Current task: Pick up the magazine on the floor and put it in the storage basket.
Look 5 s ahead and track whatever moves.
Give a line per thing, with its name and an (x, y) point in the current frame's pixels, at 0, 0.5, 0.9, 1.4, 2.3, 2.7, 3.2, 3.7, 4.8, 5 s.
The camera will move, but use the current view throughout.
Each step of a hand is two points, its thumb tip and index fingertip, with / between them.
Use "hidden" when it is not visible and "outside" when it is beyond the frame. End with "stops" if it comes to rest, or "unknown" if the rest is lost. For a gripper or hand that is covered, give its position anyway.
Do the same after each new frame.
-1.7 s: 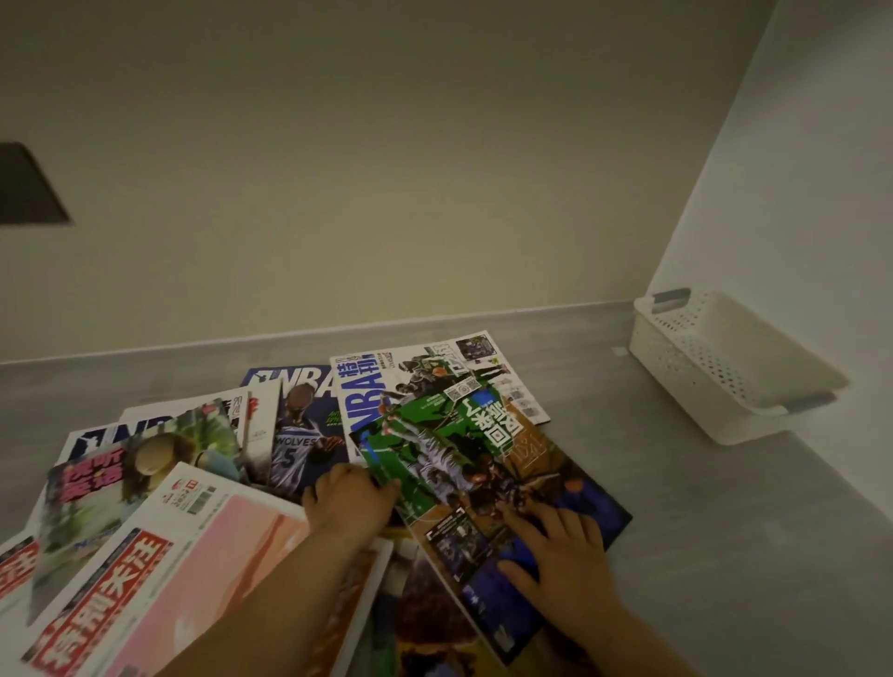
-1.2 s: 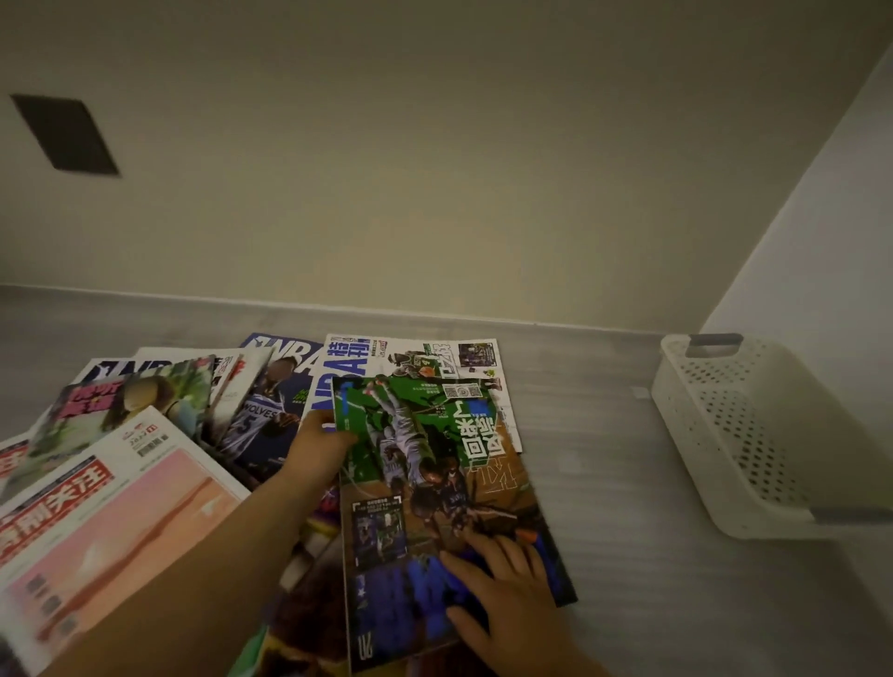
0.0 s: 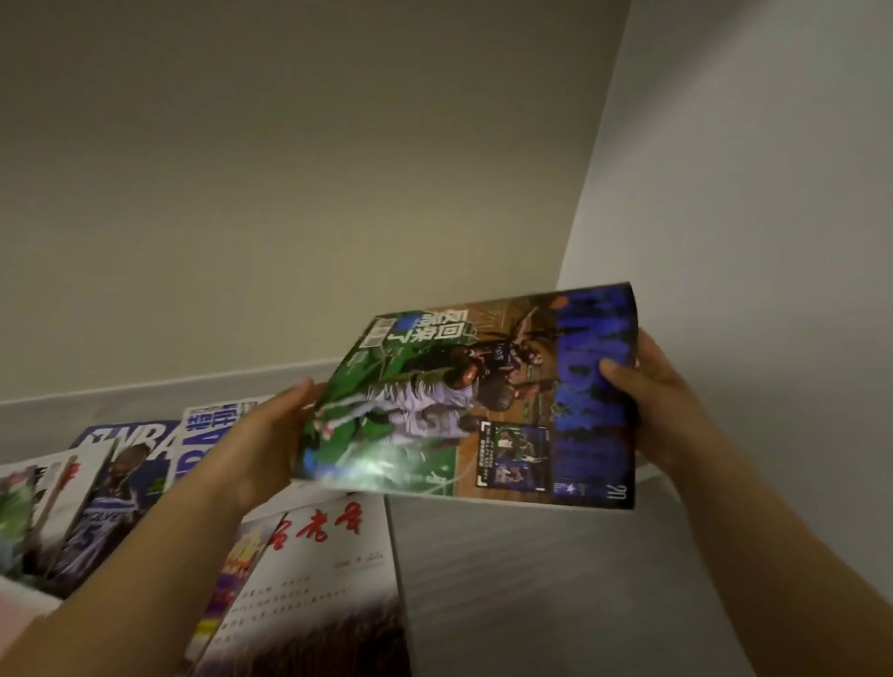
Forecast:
dark green and brown NBA magazine: (477, 398) (546, 360) (621, 302) (662, 327) (661, 347) (660, 354) (629, 359) stops
white NBA magazine with four players: (220, 427) (220, 427) (220, 427) (220, 427) (220, 427) (220, 427) (220, 427) (270, 451) (345, 432) (386, 412)
left hand: (330, 381)/(359, 397) (432, 377)/(445, 364) (510, 373)/(498, 351) (583, 442)/(568, 403) (587, 446)/(569, 403) (557, 437)/(543, 399) (230, 552)/(234, 537) (169, 507)/(174, 505) (206, 357)/(193, 356) (251, 290)/(238, 274)
right hand: (596, 365)/(588, 328) (649, 334)/(639, 315) (694, 240)/(677, 219) (670, 263)/(675, 254) (649, 304)/(638, 251) (630, 308)/(623, 265) (359, 500)/(351, 451) (285, 577)/(303, 516) (412, 419)/(411, 393) (455, 389)/(446, 379)

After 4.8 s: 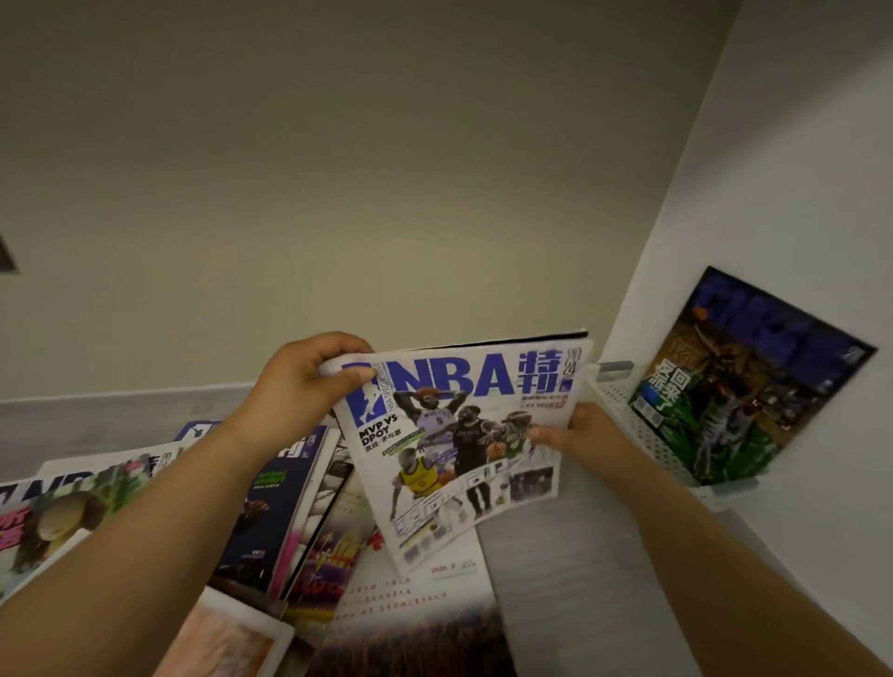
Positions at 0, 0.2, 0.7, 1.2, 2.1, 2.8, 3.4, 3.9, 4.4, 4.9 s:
white NBA magazine with four players: (460, 440) (495, 424) (714, 309) (697, 377) (729, 384) (697, 384) stops
Special Focus magazine with pink field cover: (216, 635) (216, 635) (216, 635) (216, 635) (216, 635) (216, 635) (216, 635) (216, 635) outside (115, 669)
left hand: (368, 363)/(371, 361) (405, 306)/(393, 292) (631, 285)/(627, 270) (637, 342)/(636, 333) (677, 366)/(665, 345) (432, 495)/(455, 494) (295, 616)/(274, 548) (178, 613)/(138, 564) outside (92, 598)/(47, 546)
right hand: (523, 431)/(517, 408) (570, 405)/(563, 396) (788, 347)/(789, 336) (744, 412)/(750, 402) (778, 454)/(785, 439) (656, 493)/(653, 490) outside/(418, 653) (369, 629)/(387, 578) (257, 658)/(260, 635) (375, 586)/(360, 585)

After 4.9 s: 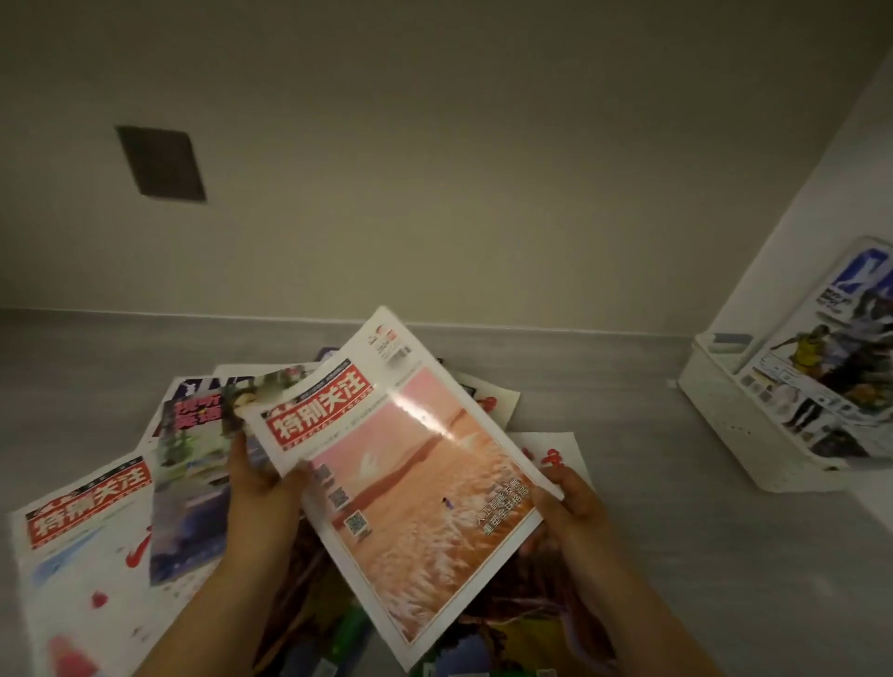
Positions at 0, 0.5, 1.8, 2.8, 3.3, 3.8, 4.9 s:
Special Focus magazine with pink field cover: (402, 482) (764, 352) (879, 358) outside stops
English magazine with woman on cover: (207, 468) (207, 468) (207, 468) (207, 468) (234, 459) (248, 429) (828, 315)
left hand: (306, 458)/(269, 416) (651, 312)/(681, 292) (813, 326)/(791, 299) (394, 479)/(404, 464) (176, 493)/(156, 476) (191, 433)/(198, 427) (713, 267)/(734, 248)
right hand: (526, 488)/(519, 482) (768, 482)/(773, 455) (884, 414)/outside (518, 467)/(502, 436) (299, 546)/(311, 486) (299, 602)/(322, 558) (825, 439)/(813, 428)

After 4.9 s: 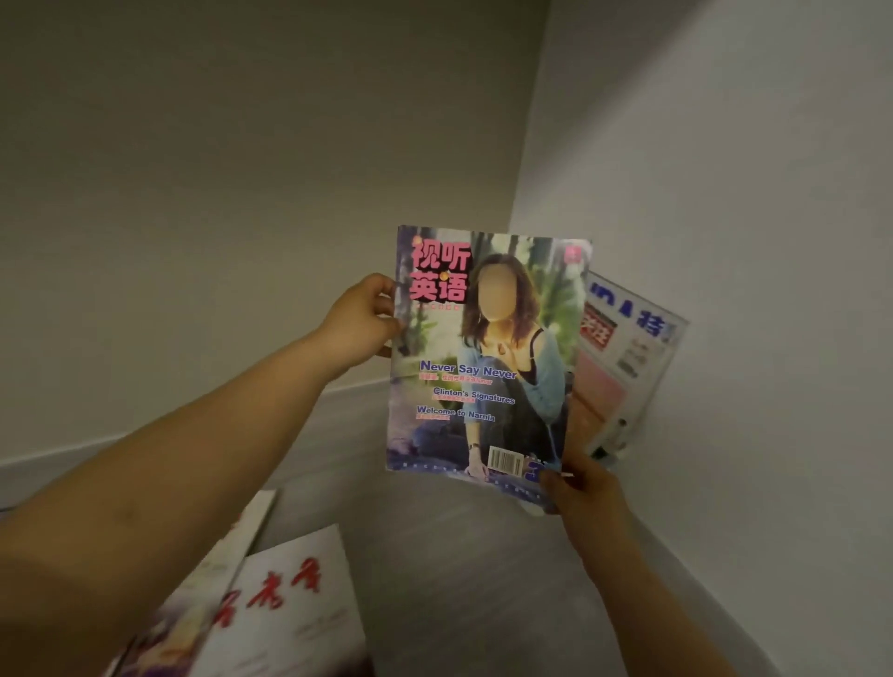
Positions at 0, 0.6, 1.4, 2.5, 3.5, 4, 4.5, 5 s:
English magazine with woman on cover: (486, 363) (565, 331) (565, 375) (581, 364) (589, 372) stops
left hand: (403, 318)/(405, 299) (497, 290)/(506, 281) (523, 332)/(520, 315) (546, 338)/(551, 322) outside/(86, 662) outside outside outside
right hand: (540, 471)/(528, 464) (589, 421)/(582, 414) (585, 439)/(586, 438) (590, 419)/(626, 374) (252, 674)/(247, 607) outside outside outside/(90, 672)

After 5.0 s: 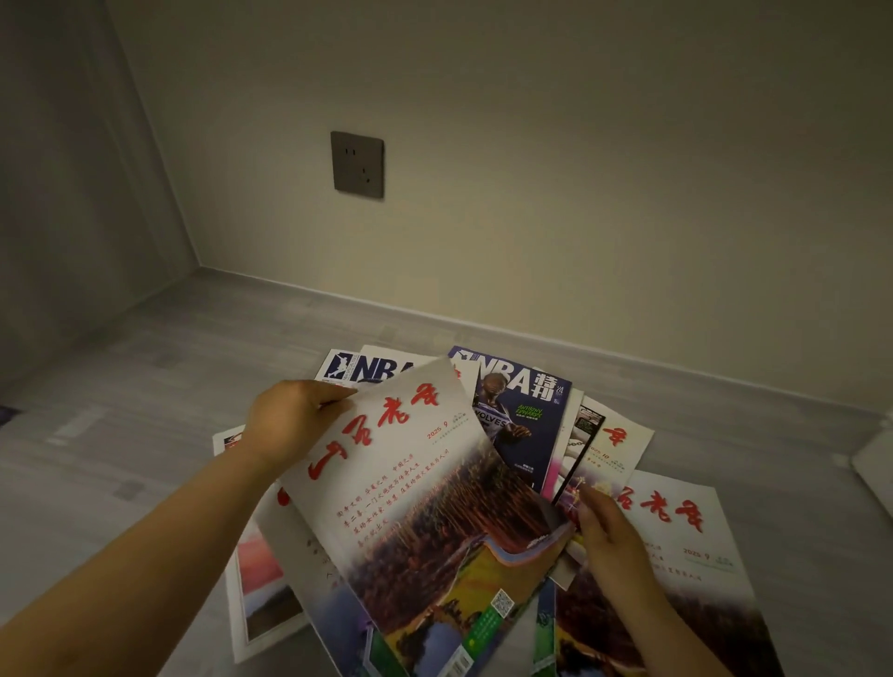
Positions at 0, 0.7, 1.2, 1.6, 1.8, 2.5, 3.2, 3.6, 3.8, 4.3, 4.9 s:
white magazine with red calligraphy and autumn forest: (426, 516) (719, 397) outside outside outside outside outside outside stops
white magazine with red calligraphy and green pond: hidden (486, 524) (486, 524) (486, 524) (486, 524) (486, 524) (486, 524) (486, 524) (486, 524) (486, 524) (376, 534)
left hand: (342, 392)/(352, 379) (618, 268)/(589, 208) outside outside outside outside outside (741, 448)/(745, 447) (600, 493)/(614, 492) (337, 536)/(307, 502) (312, 500)/(309, 473)
right hand: (574, 501)/(569, 481) (801, 487)/(801, 486) outside outside outside outside outside outside (772, 559)/(764, 536) (461, 544)/(460, 489) (451, 543)/(463, 484)

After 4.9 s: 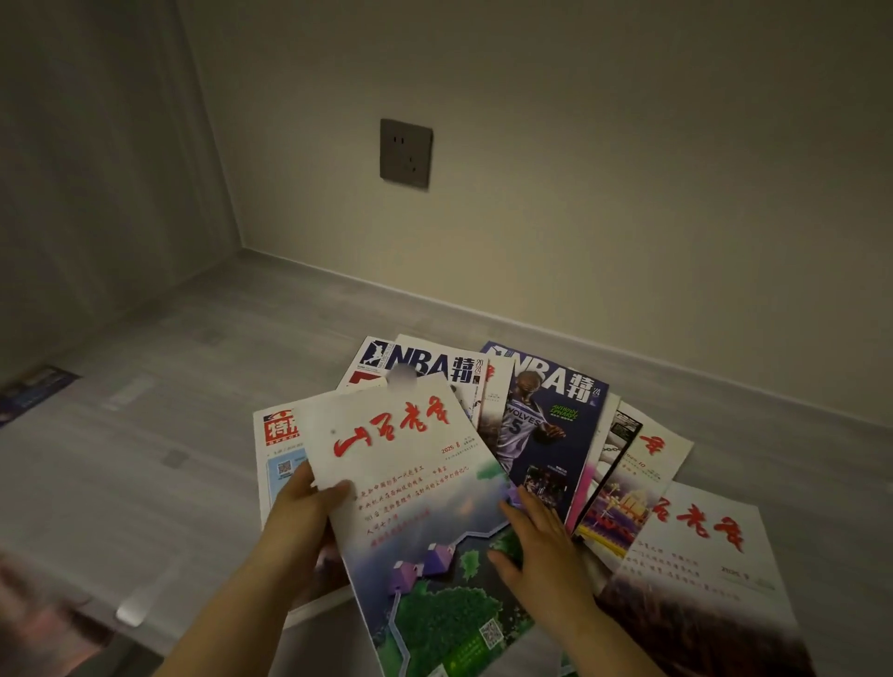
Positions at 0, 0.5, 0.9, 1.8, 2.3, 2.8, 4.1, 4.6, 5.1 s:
white magazine with red calligraphy and green pond: (416, 523) (564, 437) (793, 391) outside outside outside outside hidden hidden
Special Focus magazine with blue and red cover: (283, 468) (283, 468) (283, 468) (283, 468) (283, 468) (283, 468) (283, 468) (283, 468) (370, 496)
left hand: (350, 484)/(348, 458) (509, 361)/(533, 350) (750, 286)/(805, 267) outside outside outside (499, 484)/(504, 475) (352, 483)/(288, 457) (296, 474)/(285, 458)
right hand: (482, 539)/(496, 481) (629, 509)/(625, 514) (822, 496)/(841, 502) outside outside outside (631, 538)/(636, 493) (573, 535)/(563, 515) (580, 549)/(568, 506)

